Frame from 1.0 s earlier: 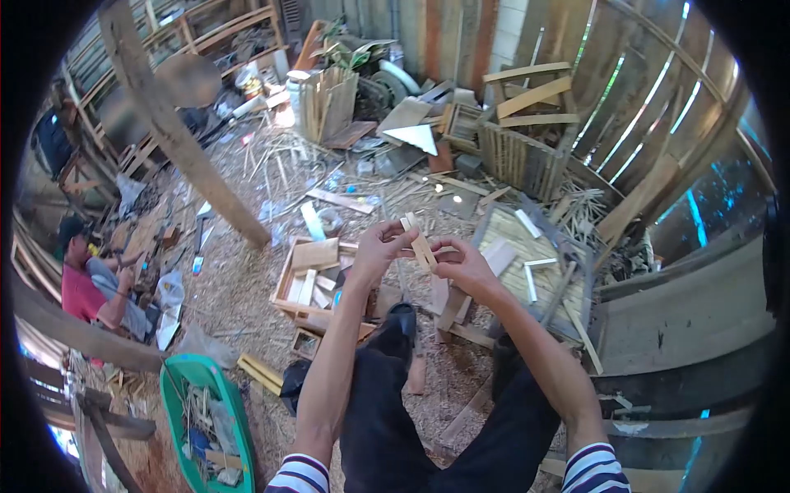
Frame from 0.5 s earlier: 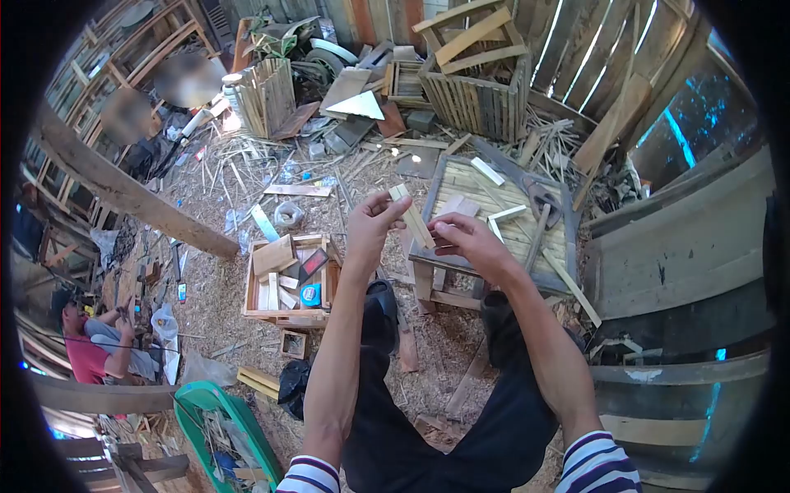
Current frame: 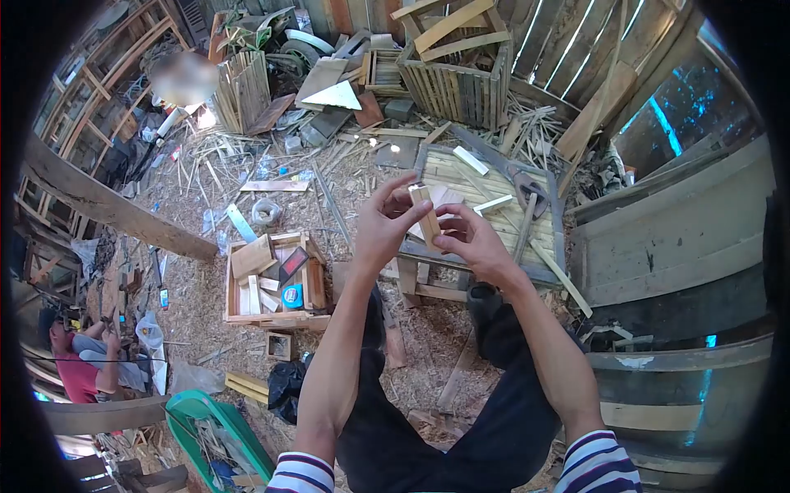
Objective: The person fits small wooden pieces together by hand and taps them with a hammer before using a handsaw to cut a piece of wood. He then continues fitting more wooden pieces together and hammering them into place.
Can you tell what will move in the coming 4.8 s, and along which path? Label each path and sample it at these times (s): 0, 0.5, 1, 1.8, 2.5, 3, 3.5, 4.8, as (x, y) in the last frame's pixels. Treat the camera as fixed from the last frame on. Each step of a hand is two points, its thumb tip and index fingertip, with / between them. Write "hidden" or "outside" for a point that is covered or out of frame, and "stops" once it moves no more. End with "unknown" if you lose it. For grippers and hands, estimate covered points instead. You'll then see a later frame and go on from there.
small wooden strip: (420, 214) (416, 206) (418, 220) (436, 231) (440, 226) (444, 203) (432, 198) (428, 210)
small wooden strip: (428, 219) (447, 203) (457, 210) (457, 209) (457, 207) (476, 218) (460, 204) (470, 207)
left hand: (429, 205)/(417, 179) (429, 197)/(424, 181) (438, 214)/(430, 198) (457, 217)/(443, 203) (459, 216)/(438, 213) (461, 215)/(459, 204) (447, 201)/(441, 181) (441, 209)/(442, 192)
right hand: (435, 239)/(435, 213) (456, 224)/(452, 196) (469, 227)/(455, 201) (463, 215)/(453, 195) (445, 231)/(450, 201) (474, 215)/(457, 190) (462, 218)/(458, 189) (468, 222)/(467, 196)

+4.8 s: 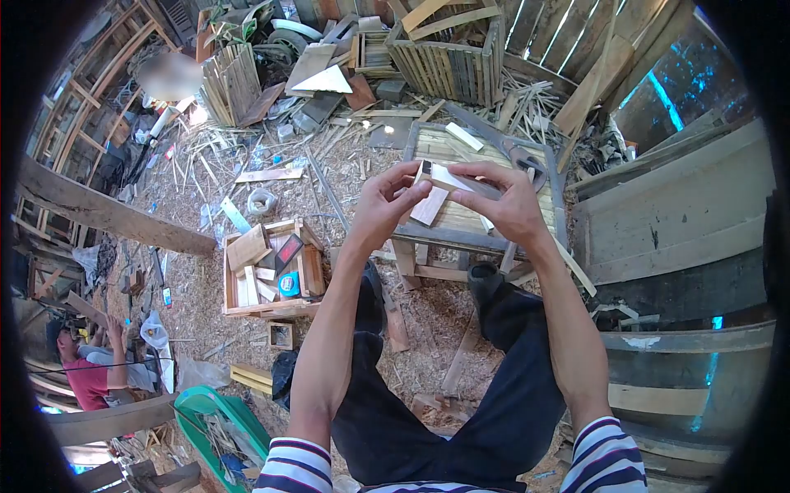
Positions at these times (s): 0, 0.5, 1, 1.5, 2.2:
small wooden strip: (415, 187) (413, 177) (387, 189) (432, 199) (466, 191)
small wooden strip: (459, 182) (446, 179) (433, 171) (470, 180) (498, 203)
left hand: (427, 185)/(429, 167) (422, 176)/(428, 173) (392, 164)/(402, 172) (438, 173)/(441, 177) (476, 191)/(454, 178)
right hand: (457, 197)/(454, 171) (459, 184)/(451, 169) (476, 179)/(465, 181) (495, 188)/(492, 184) (516, 214)/(528, 203)

